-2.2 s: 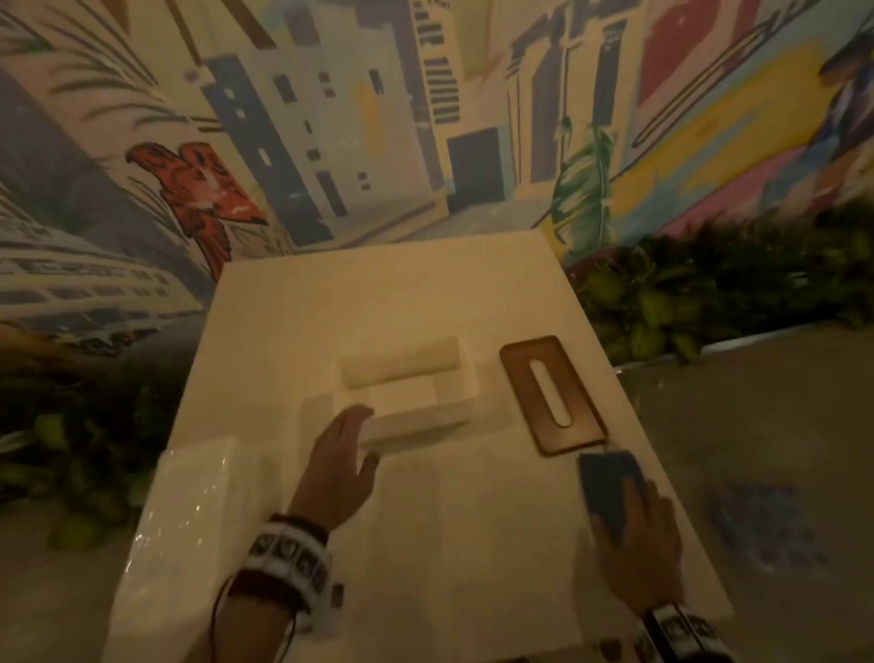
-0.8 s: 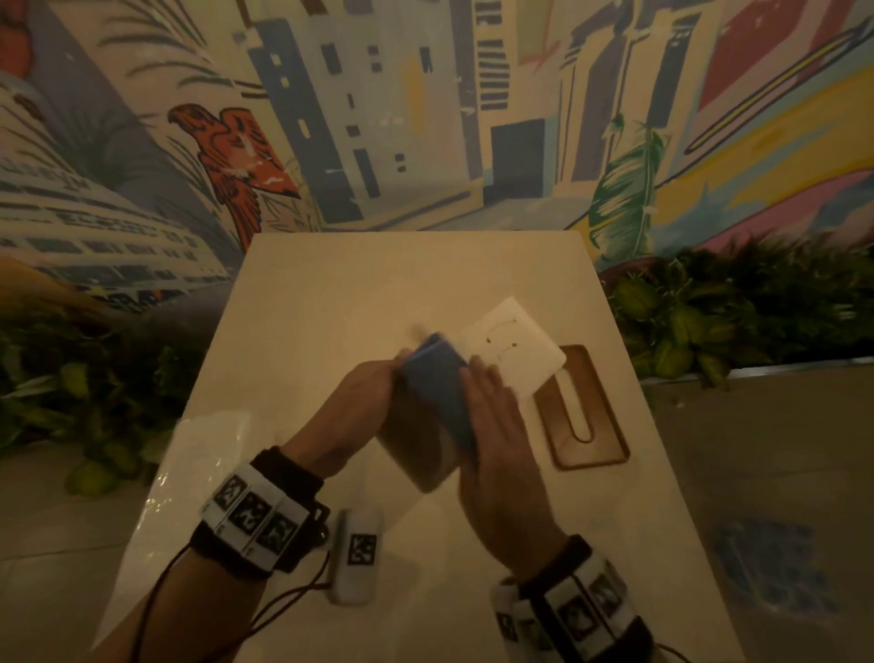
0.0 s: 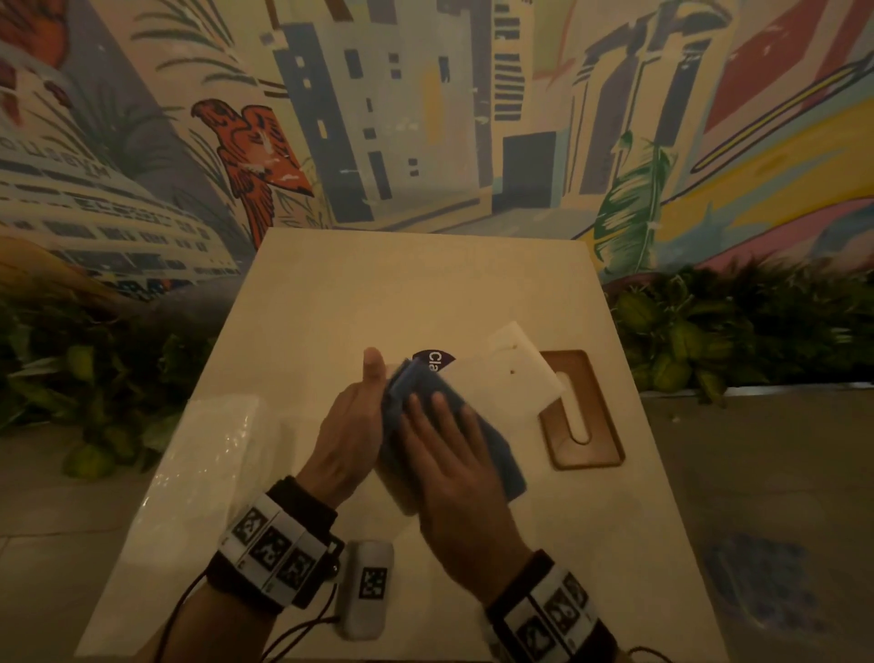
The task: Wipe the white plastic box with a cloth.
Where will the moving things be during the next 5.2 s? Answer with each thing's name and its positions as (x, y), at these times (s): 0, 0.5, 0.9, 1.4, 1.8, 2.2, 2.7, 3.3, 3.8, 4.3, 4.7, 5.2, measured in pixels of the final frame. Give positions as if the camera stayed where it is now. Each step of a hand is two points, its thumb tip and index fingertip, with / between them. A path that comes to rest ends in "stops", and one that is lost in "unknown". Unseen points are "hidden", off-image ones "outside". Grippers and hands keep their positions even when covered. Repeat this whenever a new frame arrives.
white plastic box: (471, 403) (443, 440) (438, 450) (431, 452) (479, 389) (458, 406) (460, 410) (471, 368) (452, 374) (449, 338) (432, 410) (441, 400)
blue cloth: (448, 424) (486, 389) (495, 395) (474, 411) (443, 420) (483, 486) (512, 494) (497, 447) (581, 451) (476, 392) (504, 379) (507, 362)
left hand: (385, 358)/(426, 399) (383, 366)/(414, 428) (368, 377)/(419, 433) (368, 379)/(417, 433) (358, 374)/(404, 425) (414, 409)/(408, 430) (398, 414)/(401, 425) (393, 337)/(411, 364) (387, 339)/(386, 378) (394, 350)/(404, 369) (398, 355)/(414, 379) (394, 359)/(402, 392)
right hand: (401, 487)/(397, 417) (454, 437)/(466, 376) (498, 447)/(516, 385) (481, 473)/(492, 405) (412, 471)/(414, 409) (511, 454)/(502, 450) (487, 444)/(516, 391) (417, 464)/(515, 367) (582, 390)/(580, 393) (408, 457)/(391, 389) (440, 401)/(443, 331) (463, 386)/(479, 321)

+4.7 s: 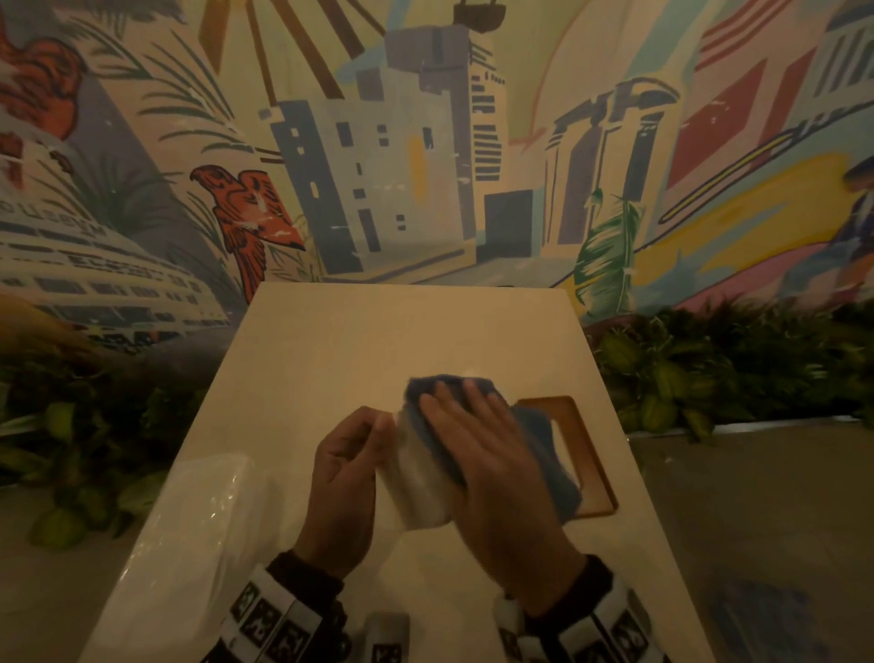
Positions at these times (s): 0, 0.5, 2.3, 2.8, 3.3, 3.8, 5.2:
white plastic box: (423, 472) (432, 461) (411, 457) (425, 447) (440, 438) (490, 409) (426, 425)
blue cloth: (492, 437) (494, 419) (478, 579) (500, 580) (522, 581) (476, 459) (435, 476)
left hand: (390, 419)/(405, 440) (386, 423)/(393, 453) (298, 422)/(335, 437) unknown
right hand: (431, 462)/(432, 392) (453, 444)/(466, 381) (517, 456)/(482, 468) unknown

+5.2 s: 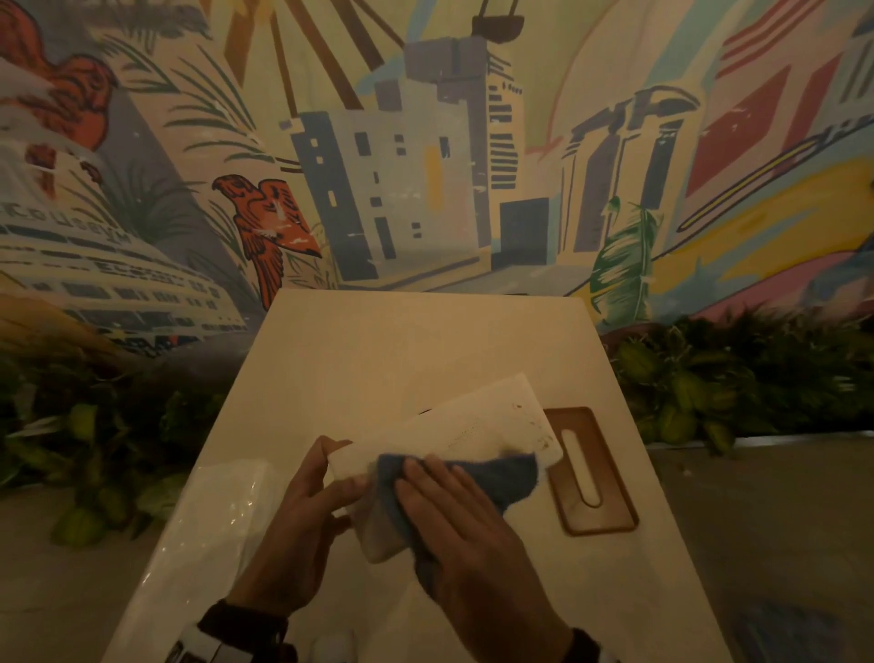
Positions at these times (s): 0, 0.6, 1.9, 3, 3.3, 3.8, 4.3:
white plastic box: (448, 437) (443, 438) (447, 433) (464, 439) (474, 435) (444, 455) (414, 469)
blue cloth: (457, 489) (456, 492) (467, 490) (499, 549) (488, 527) (603, 450) (446, 456)
left hand: (376, 489)/(370, 458) (384, 501)/(372, 460) (387, 503)/(371, 467) (370, 473)/(347, 400) (401, 420)/(424, 416) (385, 443)/(400, 443) (370, 454)/(395, 453)
right hand: (405, 544)/(398, 475) (405, 537)/(397, 482) (401, 532)/(389, 486) (443, 502)/(528, 419) (419, 540)/(521, 433) (590, 417)/(631, 397) (411, 547)/(405, 465)

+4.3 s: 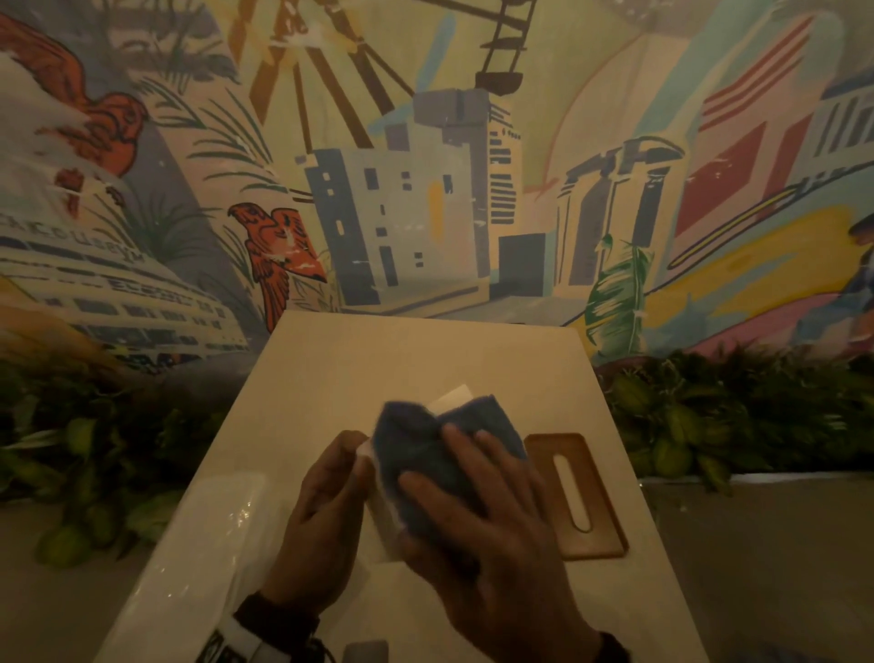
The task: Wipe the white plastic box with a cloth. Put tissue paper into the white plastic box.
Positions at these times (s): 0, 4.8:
white plastic box: (410, 472) (426, 442)
blue cloth: (440, 458) (631, 624)

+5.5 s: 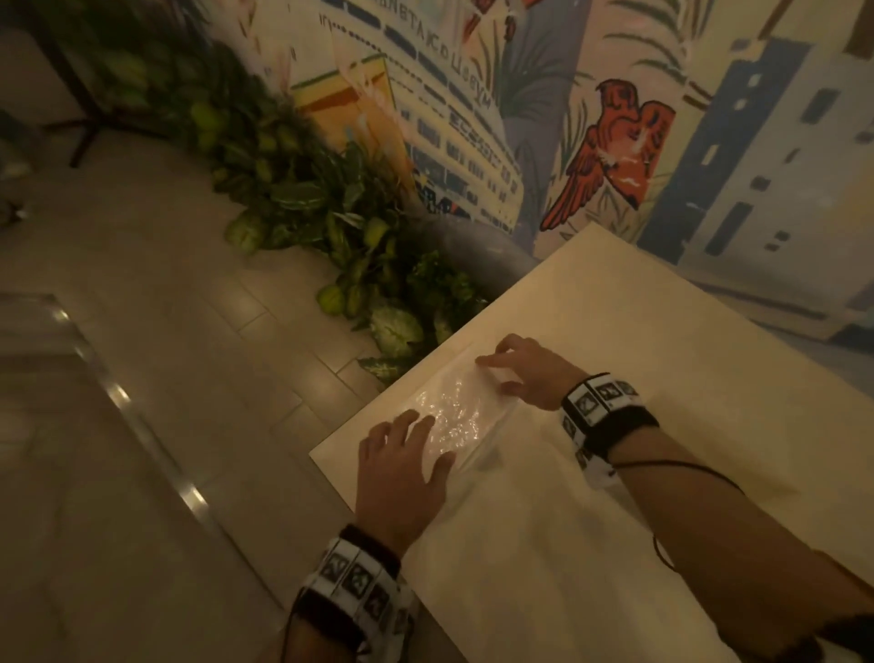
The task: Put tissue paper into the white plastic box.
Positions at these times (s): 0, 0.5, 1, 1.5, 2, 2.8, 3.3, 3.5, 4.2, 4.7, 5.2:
clear plastic tissue wrapper: (457, 407) (458, 407) (422, 393) (458, 404) stops
stack of white tissues: (457, 410) (457, 410) (457, 410) (455, 404) (455, 399) (455, 398) (612, 390) (717, 429) (706, 466) (700, 480) (684, 490)
left hand: (451, 454)/(433, 419) (418, 413)/(420, 410) (365, 385)/(372, 389) (427, 444)/(417, 427) (434, 464)/(431, 437) (445, 404)/(414, 346) (540, 386)/(541, 365) (635, 381)/(628, 372) (662, 427)/(650, 400) (649, 431)/(655, 406) (639, 459)/(660, 462)
right hand: (500, 387)/(479, 361) (473, 349)/(466, 342) (499, 317)/(494, 303) (480, 379)/(500, 352) (474, 378)/(497, 348) (468, 373)/(472, 354) (681, 385)/(698, 353) (800, 449)/(813, 434) (750, 491)/(774, 490) (749, 504)/(777, 514) (730, 541)/(714, 506)

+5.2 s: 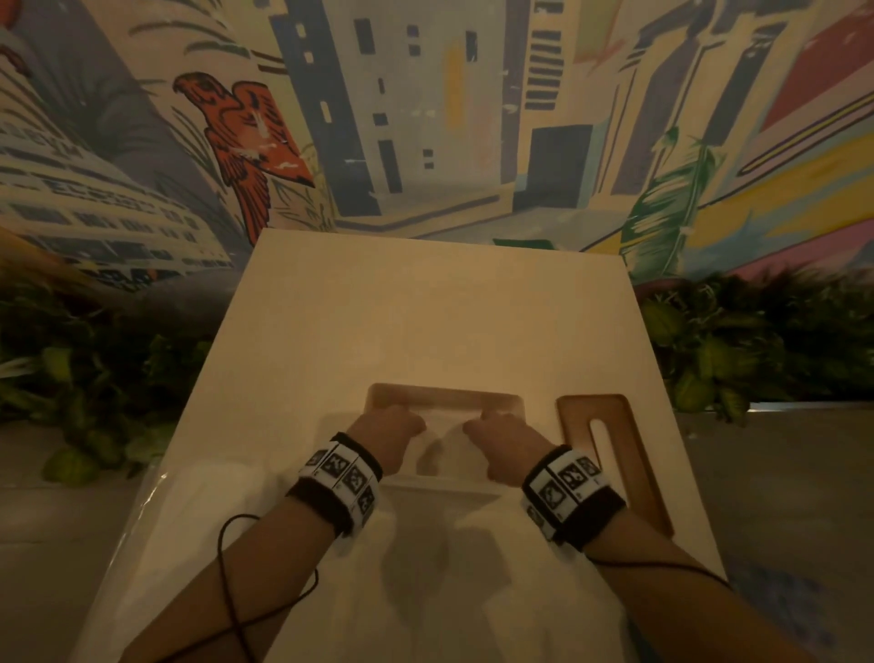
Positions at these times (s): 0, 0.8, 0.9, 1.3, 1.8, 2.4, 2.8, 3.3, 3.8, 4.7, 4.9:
stack of white tissues: (444, 444) (426, 448) (426, 448) (426, 448) (426, 448) (426, 448) hidden hidden hidden hidden hidden
stack of white tissues: (205, 517) (205, 517) (205, 517) (199, 560) (186, 553) (178, 555) (159, 495) (369, 436) (452, 419) (435, 434) (436, 437)
left hand: (398, 446)/(419, 430) (220, 591)/(222, 573) (189, 647)/(196, 622) (187, 640)/(192, 612) (191, 640)/(191, 619) (183, 640)/(183, 646) (62, 586)/(190, 590) (216, 396)/(317, 397) (406, 404)/(408, 401) (383, 422)/(375, 379) (394, 443)/(399, 405)
right hand: (492, 460)/(472, 436) (264, 496)/(258, 483) (228, 501)/(224, 483) (200, 501)/(215, 466) (184, 514)/(200, 468) (155, 532)/(180, 488) (129, 504)/(121, 448) (435, 466)/(419, 458) (543, 404)/(520, 406) (492, 434)/(496, 402) (478, 453)/(468, 424)

